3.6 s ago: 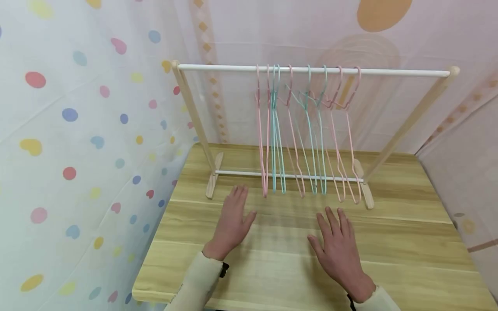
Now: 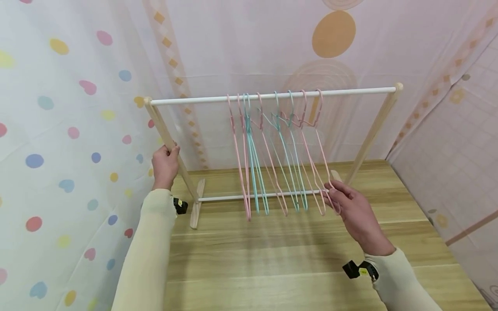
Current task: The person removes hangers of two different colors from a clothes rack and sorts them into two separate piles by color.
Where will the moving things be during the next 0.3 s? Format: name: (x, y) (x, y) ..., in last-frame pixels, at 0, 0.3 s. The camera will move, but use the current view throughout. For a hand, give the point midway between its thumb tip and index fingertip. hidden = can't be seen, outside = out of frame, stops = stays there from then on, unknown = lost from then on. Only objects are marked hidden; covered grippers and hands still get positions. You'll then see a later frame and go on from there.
right hand: (318, 183) (332, 179)

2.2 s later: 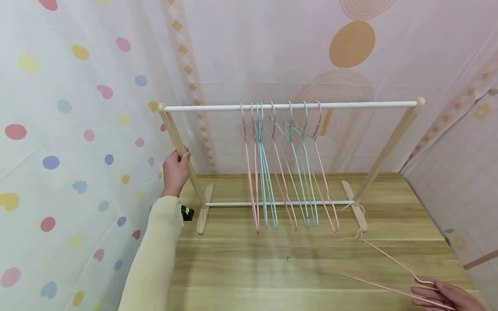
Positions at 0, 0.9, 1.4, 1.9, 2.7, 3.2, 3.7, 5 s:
pink wire hanger: (363, 261) (353, 281) stops
right hand: (411, 278) (401, 287) unknown

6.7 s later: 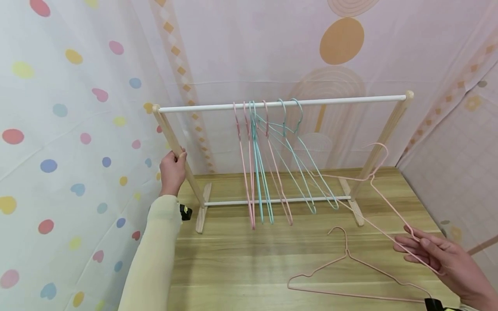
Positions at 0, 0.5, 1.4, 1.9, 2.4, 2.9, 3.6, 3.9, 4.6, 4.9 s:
pink wire hanger: (366, 200) (357, 228) (351, 271) (350, 275) stops
right hand: (398, 233) (396, 249) (397, 272) unknown

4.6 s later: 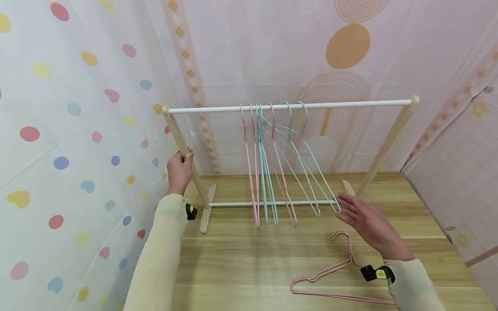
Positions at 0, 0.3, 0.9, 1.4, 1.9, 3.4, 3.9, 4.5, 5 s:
teal wire hanger: (307, 161) (307, 161) (307, 161) (311, 157) (321, 153) (345, 198) (314, 226) (272, 240) (241, 258)
right hand: (334, 197) (320, 187) (311, 183) (322, 181) (336, 185) (361, 228) (334, 245) (297, 257) (267, 265)

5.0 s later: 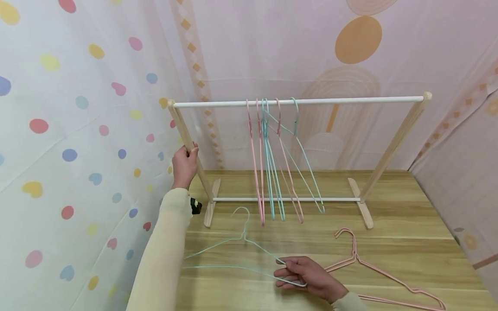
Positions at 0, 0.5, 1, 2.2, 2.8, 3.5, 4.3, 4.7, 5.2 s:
teal wire hanger: (244, 253) (234, 261) stops
teal wire hanger: (299, 158) (299, 158) (299, 158) (299, 158) (299, 158) (299, 158) (297, 157) (300, 153) (311, 154)
right hand: (269, 261) (257, 263) (257, 261) (284, 234) (308, 213) (312, 187) (300, 180) (307, 180) (319, 186)

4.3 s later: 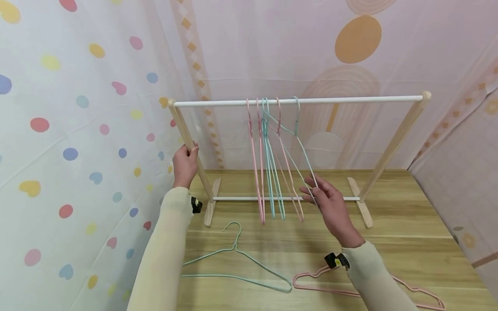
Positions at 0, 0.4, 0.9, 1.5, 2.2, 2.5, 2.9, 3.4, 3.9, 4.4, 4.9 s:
teal wire hanger: (297, 156) (300, 152) (311, 154) (331, 169) (327, 195) (315, 209) (290, 224) (255, 244) (238, 251) (230, 258) (232, 261)
right hand: (300, 180) (307, 179) (319, 185) (342, 203) (341, 227) (330, 235) (310, 243) (278, 252) (259, 255) (251, 261) (254, 261)

